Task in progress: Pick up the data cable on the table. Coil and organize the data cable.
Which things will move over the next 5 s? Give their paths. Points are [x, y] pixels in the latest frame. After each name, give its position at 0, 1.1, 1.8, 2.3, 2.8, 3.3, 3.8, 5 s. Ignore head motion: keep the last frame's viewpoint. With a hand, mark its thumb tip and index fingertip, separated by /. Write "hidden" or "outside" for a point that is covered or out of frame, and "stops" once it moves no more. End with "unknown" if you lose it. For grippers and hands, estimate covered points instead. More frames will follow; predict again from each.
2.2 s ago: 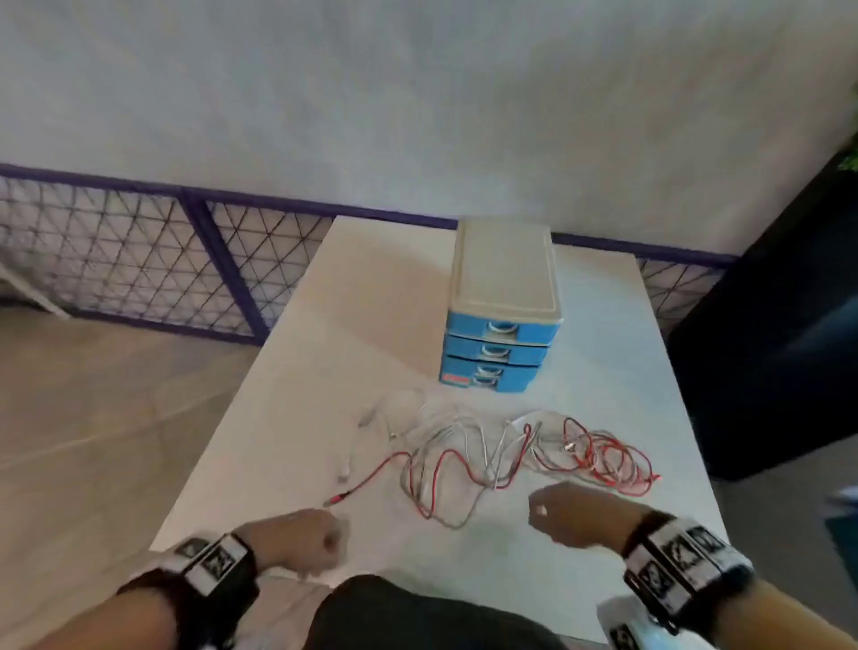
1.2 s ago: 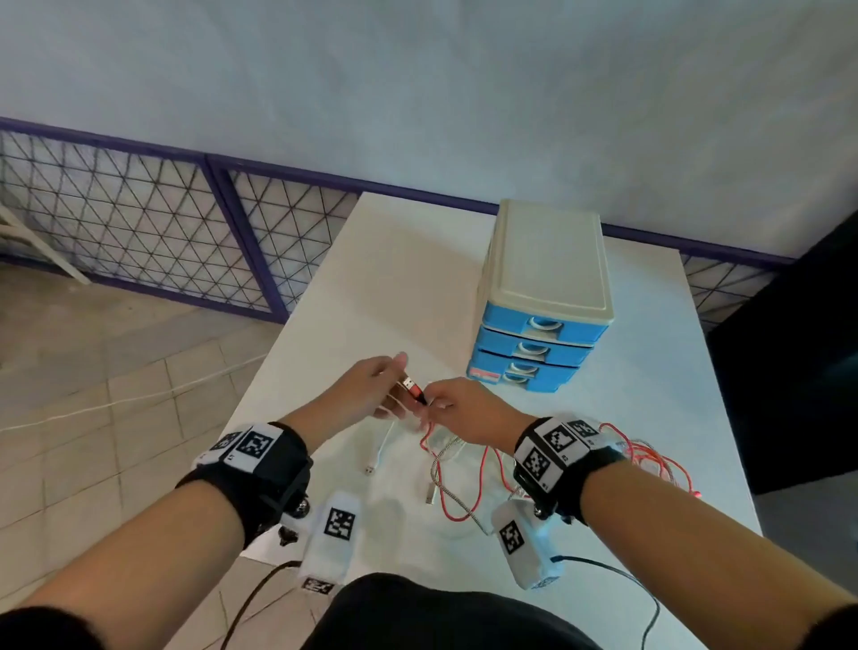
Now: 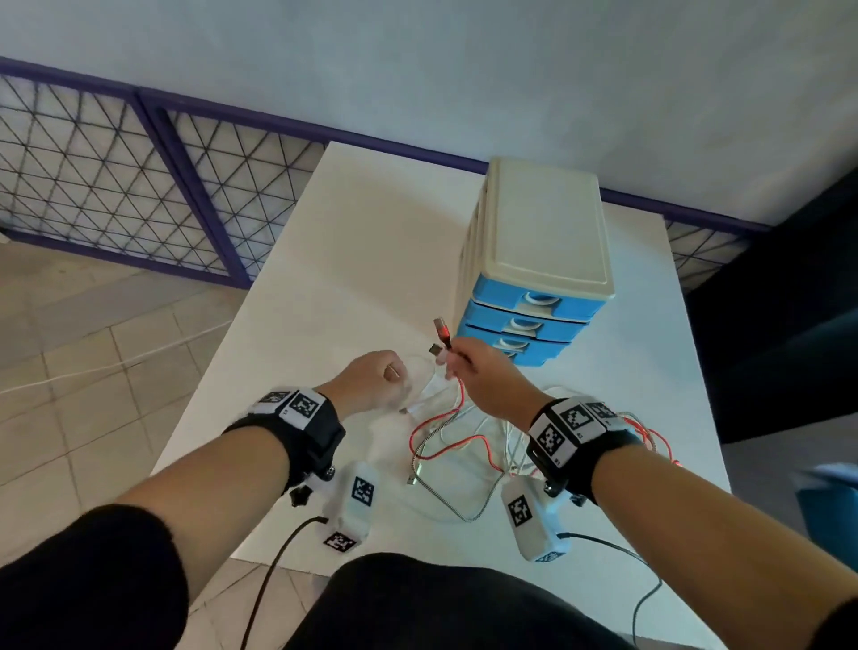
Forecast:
bunch of red, white and grey data cables: [459, 449] [468, 456] [445, 446] [465, 438] [489, 393] [516, 368] [519, 395] [463, 377]
left hand: [404, 379]/[402, 381] [375, 392]/[368, 384] [418, 387]/[411, 363] [401, 393]/[400, 396] [536, 239]/[526, 208] [547, 139]/[605, 183] [592, 307]/[587, 330] [356, 324]/[352, 322]
right hand: [449, 353]/[441, 365] [460, 373]/[451, 373] [440, 357]/[440, 354] [477, 352]/[470, 360] [521, 271]/[521, 302] [553, 218]/[549, 239] [585, 195]/[565, 224] [647, 212]/[641, 230]

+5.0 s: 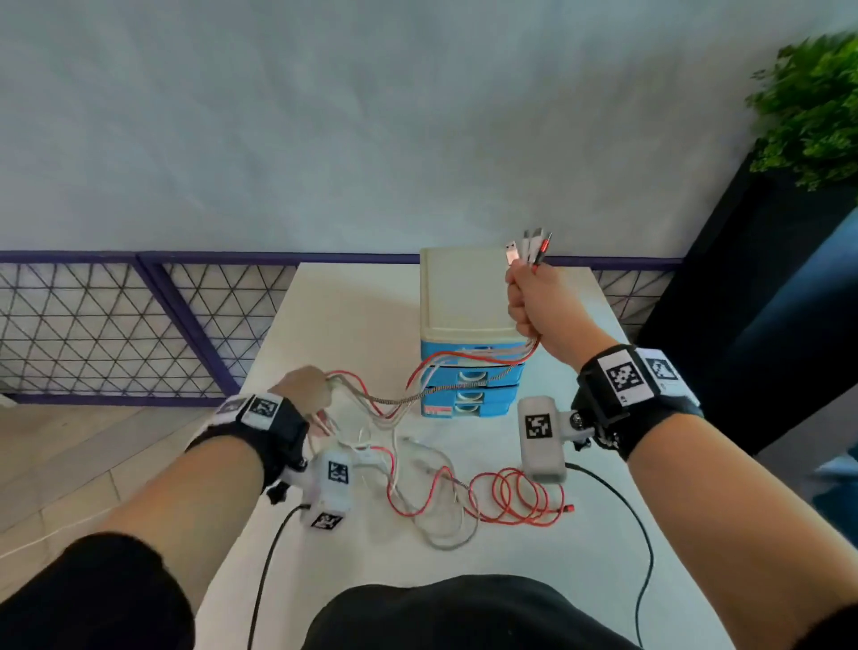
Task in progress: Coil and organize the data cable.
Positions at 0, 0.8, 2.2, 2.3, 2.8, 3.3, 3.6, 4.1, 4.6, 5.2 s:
bunch of red, white and grey data cables: [422, 429] [444, 382] [467, 374] [470, 374] [452, 356] [478, 339] [465, 342] [474, 347] [473, 356] [468, 364]
left hand: [325, 401]/[324, 402] [440, 334]/[444, 341] [443, 316]/[441, 336] [445, 319]/[442, 338] [424, 322]/[419, 385] [445, 346]/[439, 376] [465, 357]/[449, 360] [481, 388]/[451, 415] [413, 354]/[418, 383] [439, 321]/[437, 339]
right hand: [517, 267]/[512, 280] [481, 291]/[478, 309] [447, 318]/[422, 343] [444, 330]/[425, 348] [449, 348]/[446, 370] [477, 314]/[467, 323] [473, 287]/[450, 316] [472, 287]/[464, 300] [502, 275]/[495, 282] [434, 356]/[421, 354]

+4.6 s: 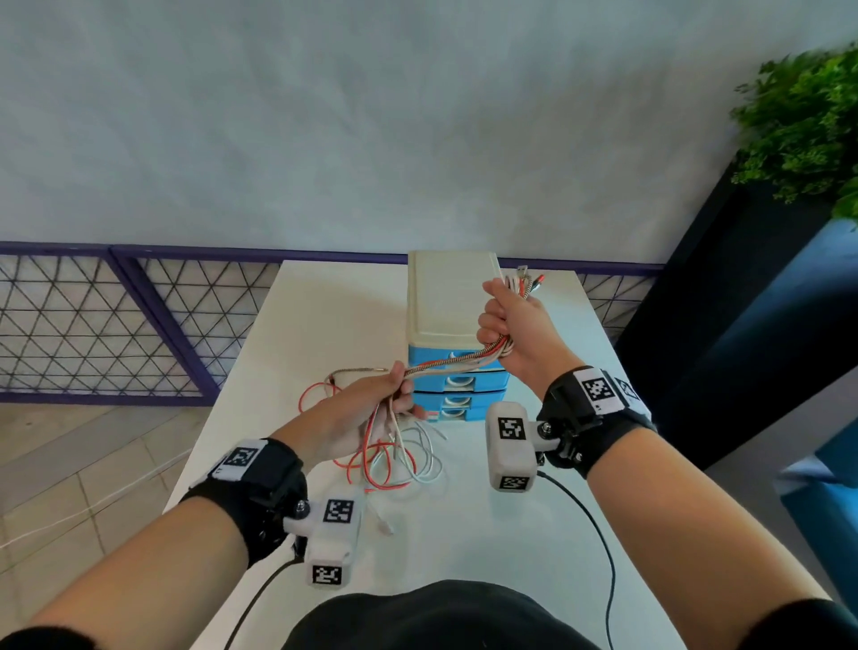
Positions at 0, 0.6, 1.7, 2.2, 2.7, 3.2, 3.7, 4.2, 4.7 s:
bunch of red, white and grey data cables: [463, 363] [458, 371] [477, 319] [486, 318] [476, 343] [483, 328] [491, 352] [478, 344] [472, 352]
left hand: [401, 360]/[407, 391] [429, 327]/[426, 346] [382, 426]/[386, 413] [403, 313]/[416, 375] [470, 349]/[465, 346] [489, 363]/[464, 411] [445, 374]/[424, 413] [430, 339]/[432, 344] [446, 335]/[427, 323]
right hand: [492, 282]/[486, 289] [424, 364]/[410, 361] [471, 293]/[473, 313] [468, 300]/[467, 319] [435, 293]/[440, 335] [464, 287]/[466, 303] [498, 258]/[501, 288] [452, 315]/[443, 326] [441, 336]/[442, 344]

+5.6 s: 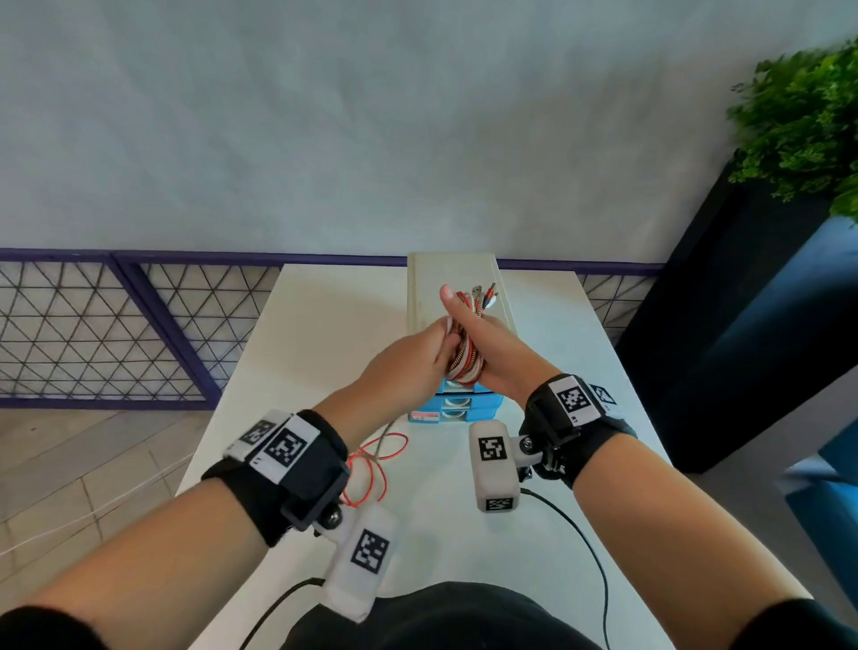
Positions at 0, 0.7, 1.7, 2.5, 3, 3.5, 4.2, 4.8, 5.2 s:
bunch of red, white and grey data cables: [465, 344] [464, 335] [504, 325] [481, 357] [468, 345] [474, 336] [500, 314] [481, 341] [493, 341]
left hand: [460, 330]/[462, 338] [462, 394]/[453, 425] [422, 356]/[417, 375] [429, 323]/[430, 365] [454, 311]/[451, 324] [468, 326]/[448, 316] [460, 334]/[447, 340] [446, 340]/[446, 338] [417, 318]/[411, 354]
right hand: [437, 292]/[444, 329] [447, 297]/[449, 305] [479, 286]/[480, 301] [448, 357]/[457, 359] [445, 291]/[425, 319] [446, 314]/[444, 324] [481, 300]/[478, 296] [450, 330]/[443, 331] [465, 329]/[467, 330]

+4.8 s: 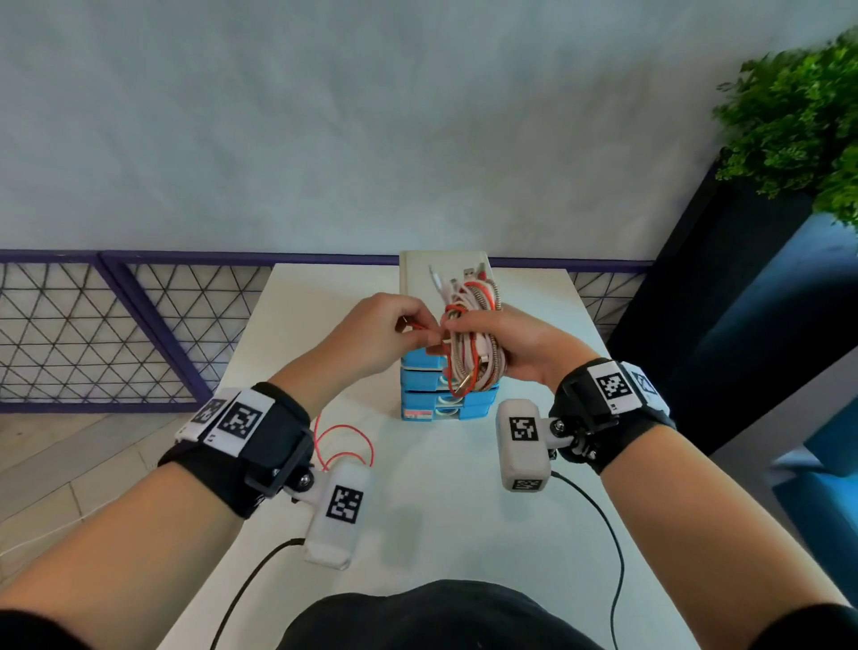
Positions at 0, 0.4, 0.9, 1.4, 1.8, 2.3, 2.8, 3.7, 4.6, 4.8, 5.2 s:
bunch of red, white and grey data cables: [473, 338] [485, 338] [470, 344] [482, 324] [515, 303] [482, 348] [472, 346] [515, 315] [477, 342] [470, 348] [527, 311]
left hand: [438, 338]/[439, 335] [409, 316]/[404, 352] [466, 339]/[470, 352] [450, 355]/[449, 377] [408, 412]/[411, 427] [427, 320]/[423, 341] [467, 329]/[470, 347] [427, 375]/[418, 386] [458, 340]/[463, 350] [470, 340]/[471, 354] [435, 392]/[438, 414]
right hand: [443, 327]/[435, 329] [457, 326]/[459, 327] [458, 284]/[442, 332] [461, 310]/[459, 309] [491, 288]/[490, 287] [452, 340]/[447, 347] [451, 295]/[451, 334] [489, 296]/[480, 301] [451, 303]/[456, 326] [436, 322]/[445, 342] [504, 296]/[509, 300]

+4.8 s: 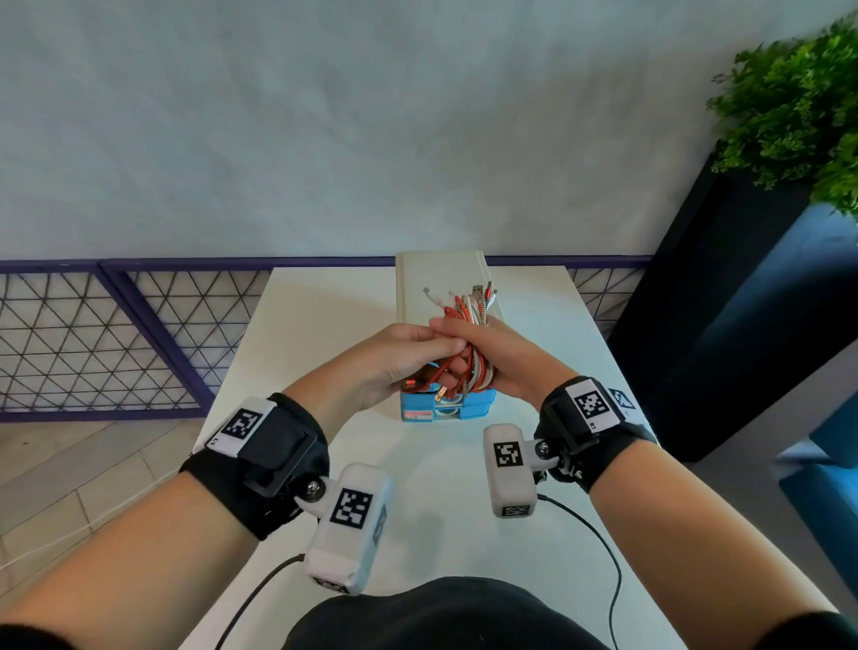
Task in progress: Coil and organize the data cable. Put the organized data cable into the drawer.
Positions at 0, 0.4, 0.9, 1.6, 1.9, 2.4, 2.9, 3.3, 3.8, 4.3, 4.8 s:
bunch of red, white and grey data cables: [465, 347] [522, 309] [481, 342] [462, 337] [464, 339] [467, 387] [428, 365] [442, 387] [446, 371] [478, 325] [453, 372]
blue plastic drawer: [446, 360] [446, 360] [446, 360] [446, 360] [446, 360] [446, 360] [446, 360] [446, 360] [452, 356] [454, 389] [454, 389]
left hand: [465, 340]/[466, 353] [431, 392]/[434, 414] [413, 344]/[421, 349] [434, 324]/[441, 311] [418, 329]/[441, 323] [438, 354]/[457, 333] [430, 369]/[427, 350] [456, 414]/[444, 376] [390, 339]/[424, 330] [428, 392]/[429, 333] [428, 362]/[446, 341]
right hand: [431, 322]/[440, 343] [499, 295]/[504, 299] [449, 335]/[442, 342] [438, 297]/[431, 316] [437, 326]/[433, 330] [431, 380]/[417, 388] [426, 417]/[442, 333] [456, 397]/[457, 379] [456, 394]/[449, 362] [497, 358]/[496, 341] [475, 387]/[480, 378]

